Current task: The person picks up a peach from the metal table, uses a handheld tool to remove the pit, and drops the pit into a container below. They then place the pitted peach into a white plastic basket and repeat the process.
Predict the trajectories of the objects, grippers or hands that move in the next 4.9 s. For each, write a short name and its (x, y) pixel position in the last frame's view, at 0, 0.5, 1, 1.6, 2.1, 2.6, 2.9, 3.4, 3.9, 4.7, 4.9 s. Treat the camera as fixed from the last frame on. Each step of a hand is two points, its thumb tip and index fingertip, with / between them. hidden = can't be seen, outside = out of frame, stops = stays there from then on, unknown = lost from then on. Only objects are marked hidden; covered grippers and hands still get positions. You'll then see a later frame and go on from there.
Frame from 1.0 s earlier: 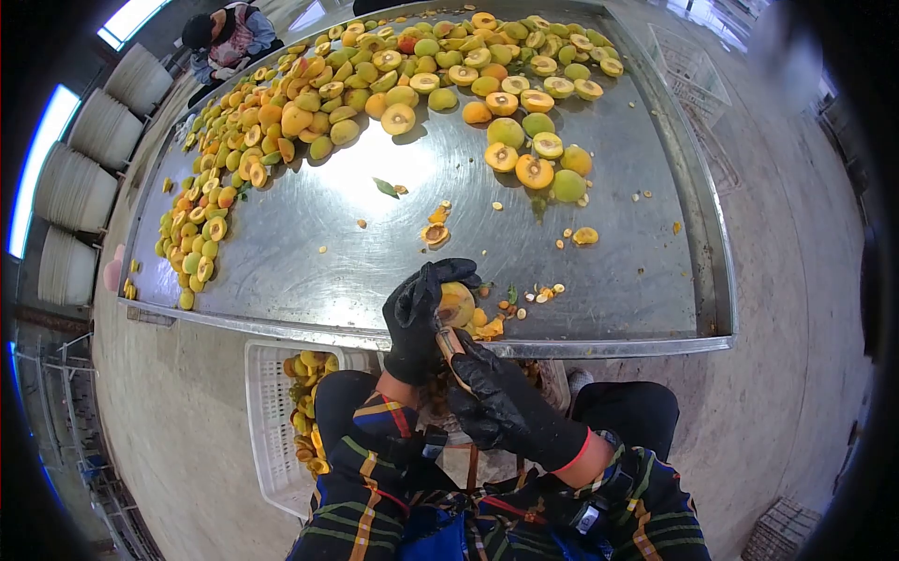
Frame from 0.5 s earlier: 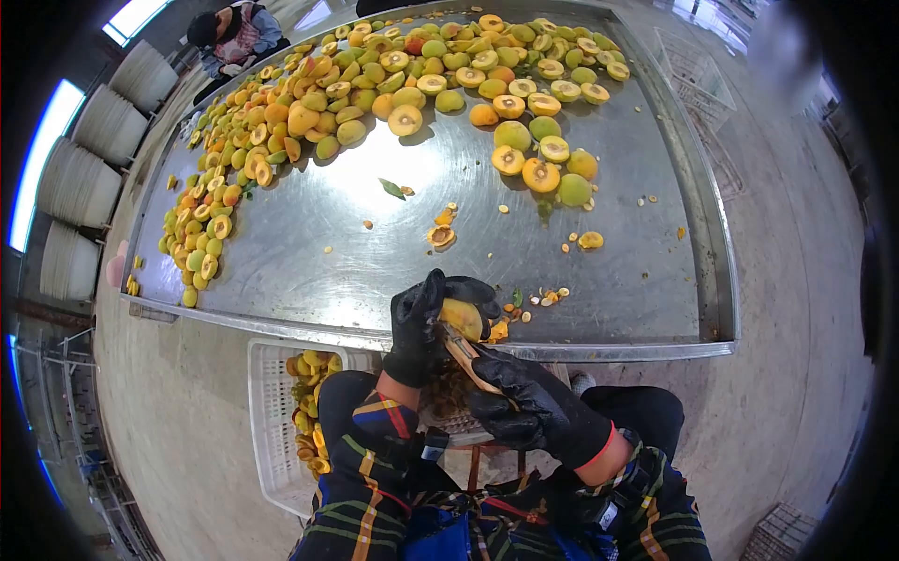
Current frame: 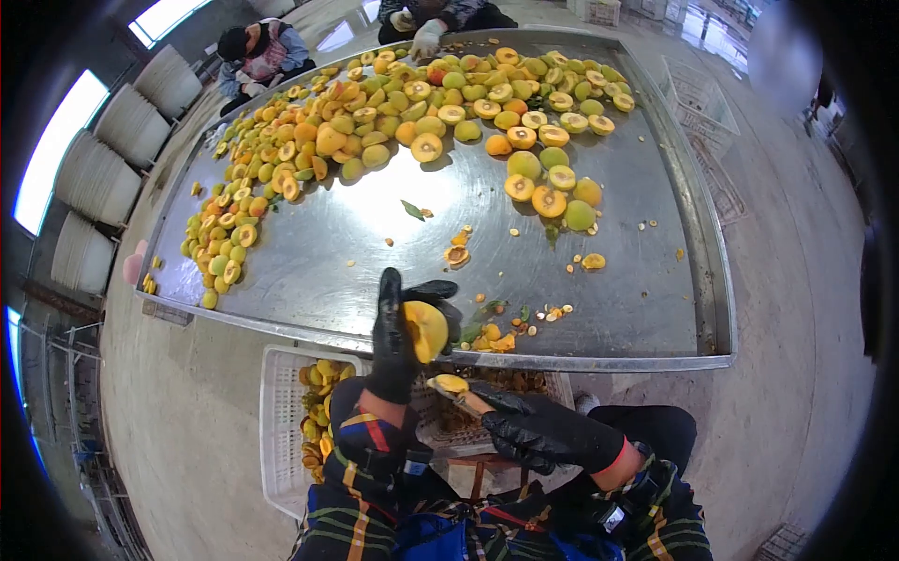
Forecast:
wooden-handled pitting tool: (466, 400) hidden hidden (605, 306) (479, 336) (454, 331) (452, 336) stops
orange peach half: (549, 201) (549, 201) (550, 204) (551, 210) (455, 316) (438, 309) (440, 309) (439, 308) (446, 310) stops
left hand: (387, 279)/(441, 290) (288, 344)/(286, 338) (555, 207)/(538, 183) (557, 225)/(544, 193) (429, 300)/(463, 286) (406, 286)/(445, 275) (404, 288)/(443, 280) (403, 289)/(441, 281) (413, 286)/(447, 284) (410, 289)/(444, 288) (420, 289)/(449, 288)
right hand: (493, 430)/(473, 401) (520, 433)/(507, 400) (563, 397)/(560, 360) (600, 336)/(614, 295) (487, 371)/(494, 321) (457, 369)/(467, 327) (454, 383)/(463, 335) (451, 371)/(461, 336) (448, 375)/(462, 344) (446, 376)/(462, 336) (449, 370)/(463, 333)

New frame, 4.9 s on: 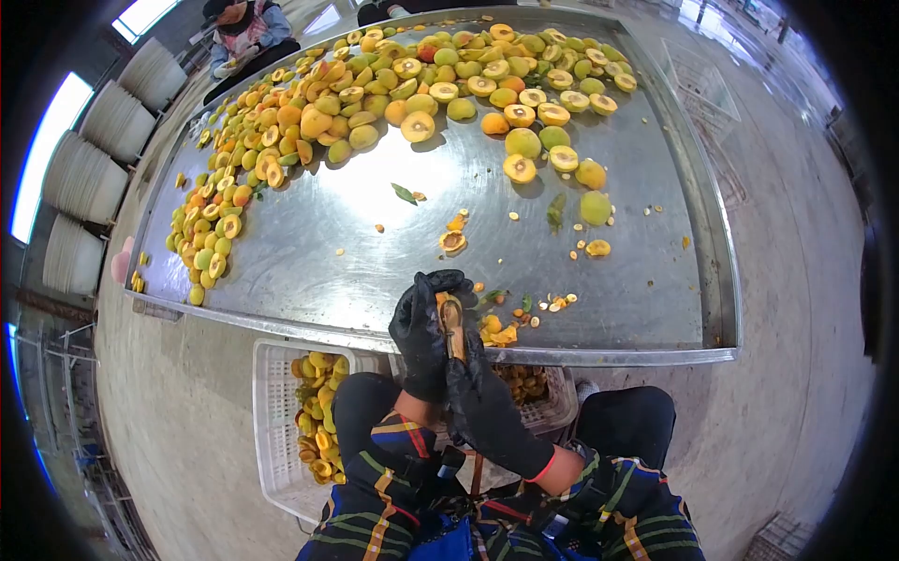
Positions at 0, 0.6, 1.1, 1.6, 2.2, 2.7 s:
wooden-handled pitting tool: (454, 337) (456, 339) (460, 345) (466, 351) (474, 354) (479, 358)
orange peach half: (447, 307) (451, 310) (456, 314) (466, 320) stops
left hand: (415, 283)/(447, 281) (418, 287)/(451, 282) (429, 281)/(460, 287) (442, 285)/(473, 298) (454, 290)/(481, 308) (444, 290)/(480, 296)
right hand: (450, 372)/(464, 331) (449, 374)/(458, 344) (457, 374)/(459, 341) (467, 376)/(463, 349) (482, 375)/(472, 381) (490, 366)/(481, 375)

